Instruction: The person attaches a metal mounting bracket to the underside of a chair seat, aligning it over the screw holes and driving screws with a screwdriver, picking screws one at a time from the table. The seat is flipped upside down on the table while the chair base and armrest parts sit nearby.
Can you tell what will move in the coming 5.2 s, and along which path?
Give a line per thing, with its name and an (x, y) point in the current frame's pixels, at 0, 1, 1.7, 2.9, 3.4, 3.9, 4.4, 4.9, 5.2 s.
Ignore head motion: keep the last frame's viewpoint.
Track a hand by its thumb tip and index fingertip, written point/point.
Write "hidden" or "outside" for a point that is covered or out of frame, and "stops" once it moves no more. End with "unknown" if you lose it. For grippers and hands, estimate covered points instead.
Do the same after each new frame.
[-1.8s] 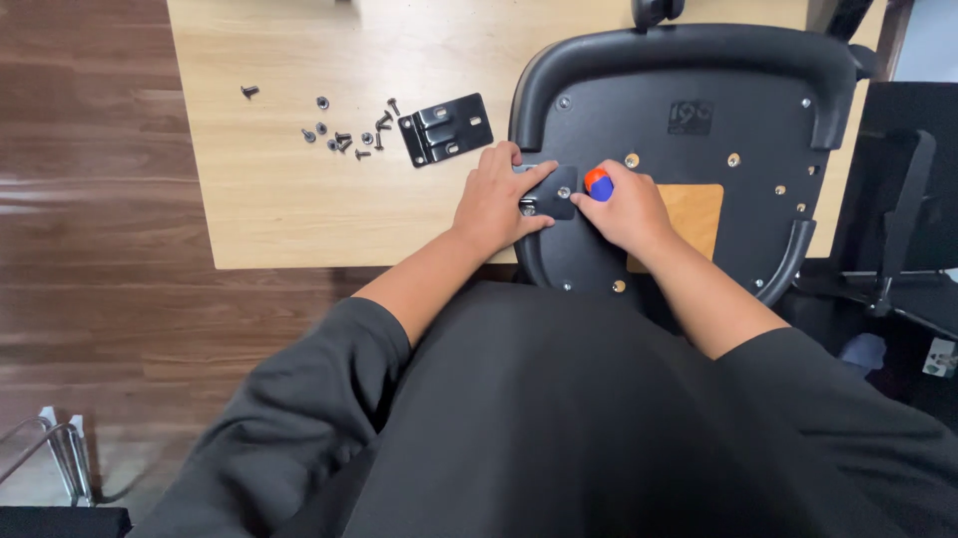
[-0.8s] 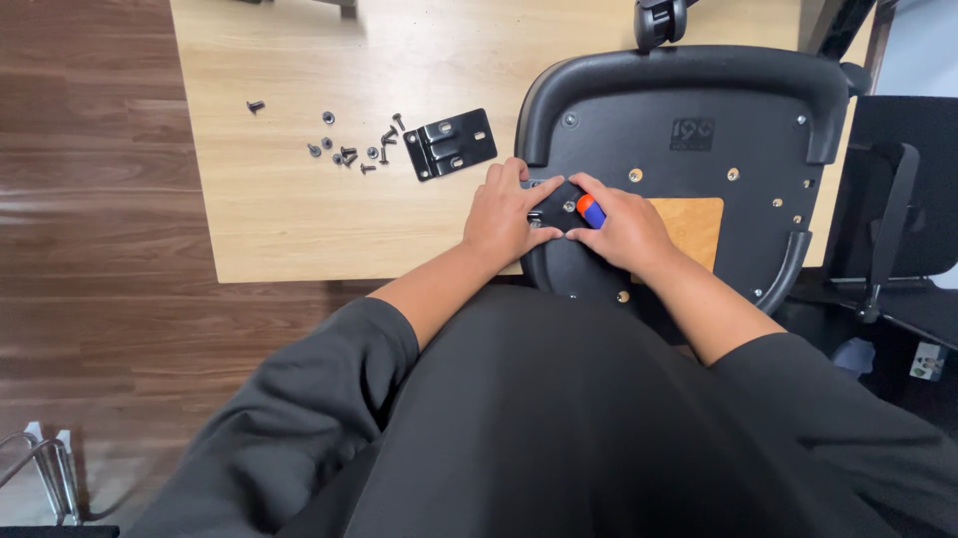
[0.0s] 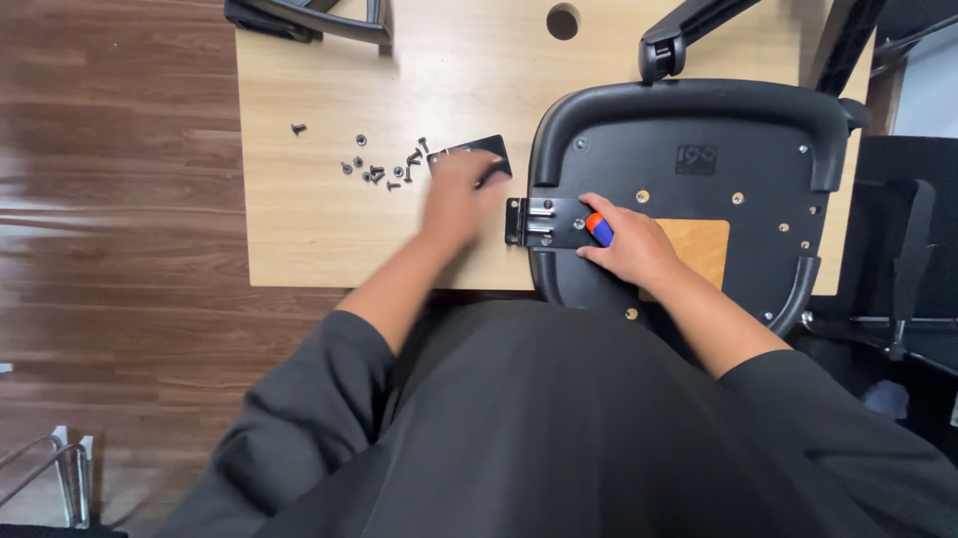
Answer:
orange and blue screwdriver: (602, 230) (607, 233) (710, 210) (627, 191) (623, 193) (620, 192) hidden hidden hidden
small black screw: (424, 145) (422, 144) (575, 199) (573, 207) (572, 207) (571, 205) hidden hidden hidden
left hand: (504, 181)/(496, 160) (427, 151)/(418, 140) (578, 208)/(578, 192) (576, 216)/(571, 201) (574, 216)/(570, 203) (573, 215)/(569, 203) (567, 206)/(574, 197) stops
right hand: (580, 254)/(584, 196) (586, 251)/(591, 200) (698, 187)/(714, 183) (612, 190)/(634, 171) (607, 194)/(628, 175) (605, 193)/(627, 175) (566, 211)/(589, 200) (568, 219)/(563, 199) (567, 225)/(559, 198)

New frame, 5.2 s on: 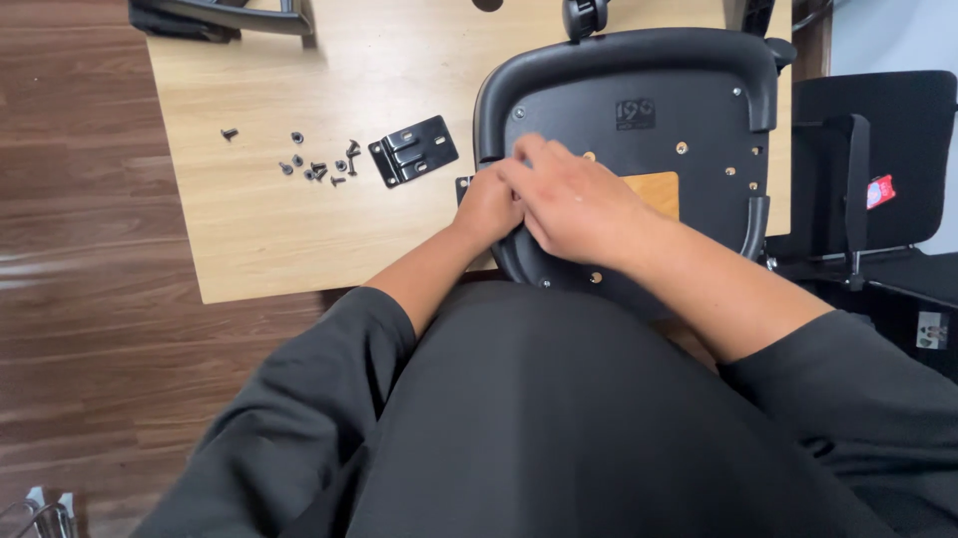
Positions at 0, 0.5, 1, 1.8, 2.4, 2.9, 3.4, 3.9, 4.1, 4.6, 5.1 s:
orange and blue screwdriver: hidden hidden hidden hidden (521, 188) hidden hidden hidden hidden (544, 172) (536, 179)
left hand: (529, 191)/(530, 177) (531, 197)/(530, 184) (526, 201)/(532, 180) (523, 198)/(535, 184) (505, 211)/(520, 171) (499, 211)/(487, 171) (491, 197)/(464, 175) (492, 201)/(456, 171) (494, 207)/(462, 175) (525, 211)/(534, 174) (536, 196)/(546, 184)
right hand: (517, 205)/(505, 178) (534, 184)/(531, 167) (525, 184)/(531, 168) (513, 207)/(529, 181) (511, 203)/(531, 179) (551, 202)/(551, 195) (530, 196)/(528, 184) (542, 198)/(550, 198) (545, 196)/(553, 193) (519, 176)/(560, 171) (519, 196)/(539, 181)

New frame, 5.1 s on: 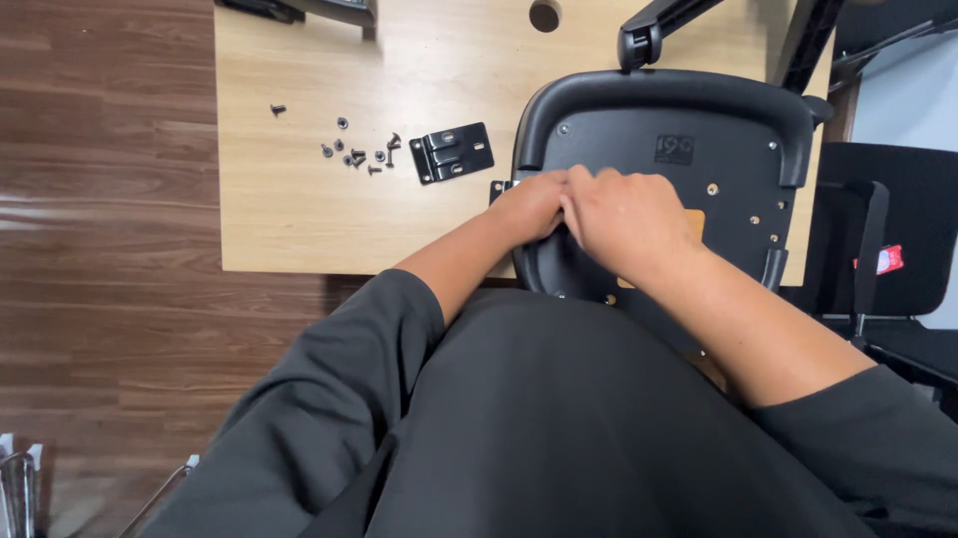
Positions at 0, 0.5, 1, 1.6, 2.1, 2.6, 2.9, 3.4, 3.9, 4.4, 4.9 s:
orange and blue screwdriver: (584, 189) (577, 194) (569, 200) (655, 160) (599, 201) (596, 209) stops
left hand: (570, 206)/(581, 196) (564, 213)/(565, 201) (579, 211)/(573, 198) (545, 184)/(540, 178) (517, 188)/(492, 209) (513, 204)/(504, 207) (512, 197)/(516, 195) (512, 205)/(509, 208) stops
right hand: (566, 203)/(587, 191) (568, 193)/(601, 187) (545, 214)/(567, 181) (647, 163)/(667, 148) (568, 213)/(595, 192) (563, 225)/(573, 171) (565, 223)/(575, 168) (566, 228)/(572, 174) stops

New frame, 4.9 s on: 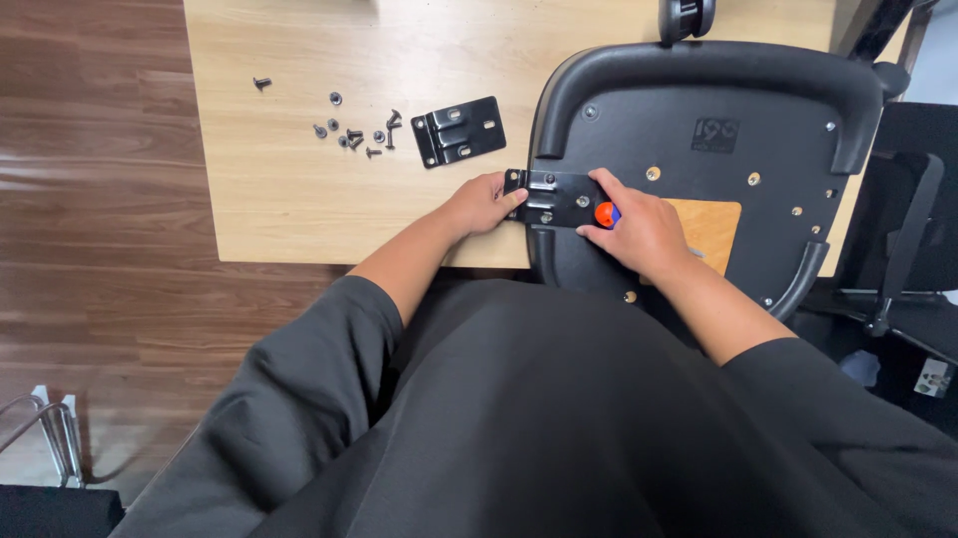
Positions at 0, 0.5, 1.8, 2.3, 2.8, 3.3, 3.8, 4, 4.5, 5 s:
orange and blue screwdriver: (612, 215) (616, 211) (675, 189) (683, 195) (627, 204) (608, 211) (581, 218) (590, 213) (561, 233) (571, 223)
left hand: (526, 194)/(520, 195) (480, 164)/(493, 170) (545, 215)/(551, 212) (559, 216)/(548, 211) (550, 220)/(556, 203) (551, 219)/(552, 205) stops
right hand: (582, 233)/(593, 174) (585, 227)/(597, 164) (660, 205)/(667, 168) (667, 195)/(691, 176) (617, 211)/(639, 184) (597, 216)/(619, 190) (569, 236)/(578, 205) (576, 221)/(604, 205) (559, 243)/(561, 219) (557, 218)/(589, 209)

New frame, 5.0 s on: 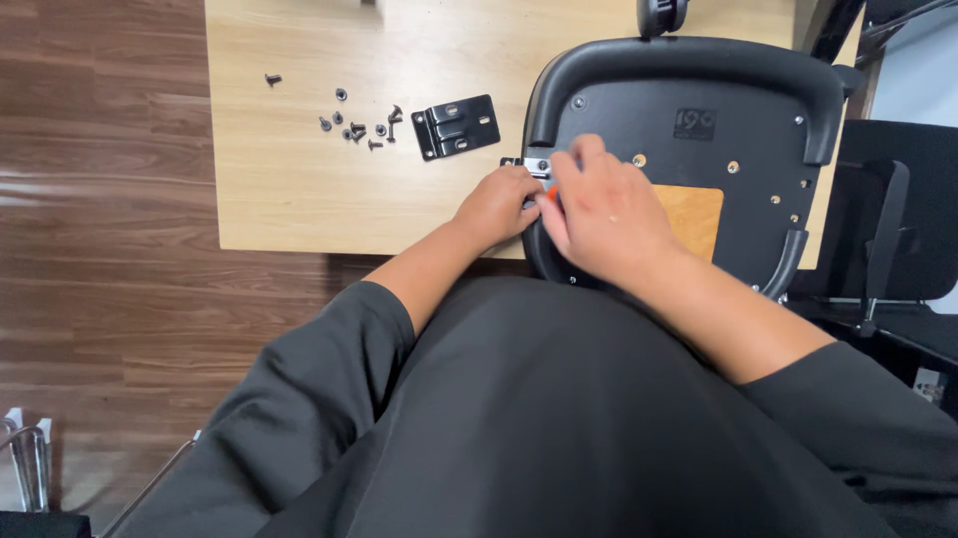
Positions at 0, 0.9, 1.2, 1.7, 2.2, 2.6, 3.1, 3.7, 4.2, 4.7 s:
orange and blue screwdriver: (555, 193) (558, 195) (555, 200) (549, 212) (563, 200) (553, 207) (563, 195) (568, 192) (562, 192) (550, 197)
left hand: (538, 208)/(537, 199) (539, 207)/(536, 200) (538, 207)/(539, 200) (542, 209)/(541, 199) (544, 210)/(539, 201) (542, 208)/(542, 198) (536, 206)/(541, 192) (526, 187)/(513, 152) stops
right hand: (543, 189)/(571, 179) (550, 202)/(580, 195) (548, 199)/(576, 194) (559, 230)/(544, 193) (557, 208)/(583, 193) (551, 229)/(554, 177) (556, 199)/(587, 188) (556, 196)/(588, 185) (548, 201)/(591, 177) (554, 217)/(553, 187)

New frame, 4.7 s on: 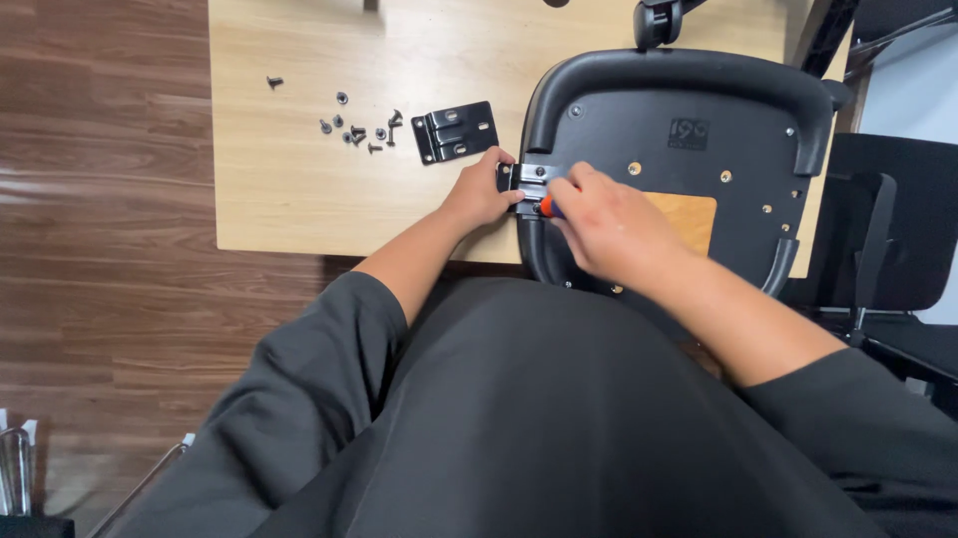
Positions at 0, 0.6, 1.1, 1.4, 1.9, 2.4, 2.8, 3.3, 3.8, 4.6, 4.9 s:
orange and blue screwdriver: (551, 206) (563, 200) (565, 202) (563, 201) (565, 198) (644, 180) (633, 181) (610, 180) (576, 181) (577, 188) (577, 190)
left hand: (522, 196)/(510, 162) (526, 215)/(517, 163) (527, 217)/(517, 164) (527, 216)/(515, 163) (525, 218)/(514, 165) (537, 222)/(518, 161) (548, 225)/(542, 161) (548, 221)/(541, 158) (547, 220)/(544, 158) (528, 209)/(545, 160) (526, 209)/(544, 160)
right hand: (554, 227)/(554, 197) (547, 204)/(582, 195) (551, 203)/(592, 190) (540, 207)/(578, 200) (541, 194)/(584, 201) (632, 175)/(676, 168) (623, 182)/(662, 172) (604, 189)/(636, 167) (584, 198)/(588, 174) (568, 197)/(599, 179) (569, 199)/(598, 179)

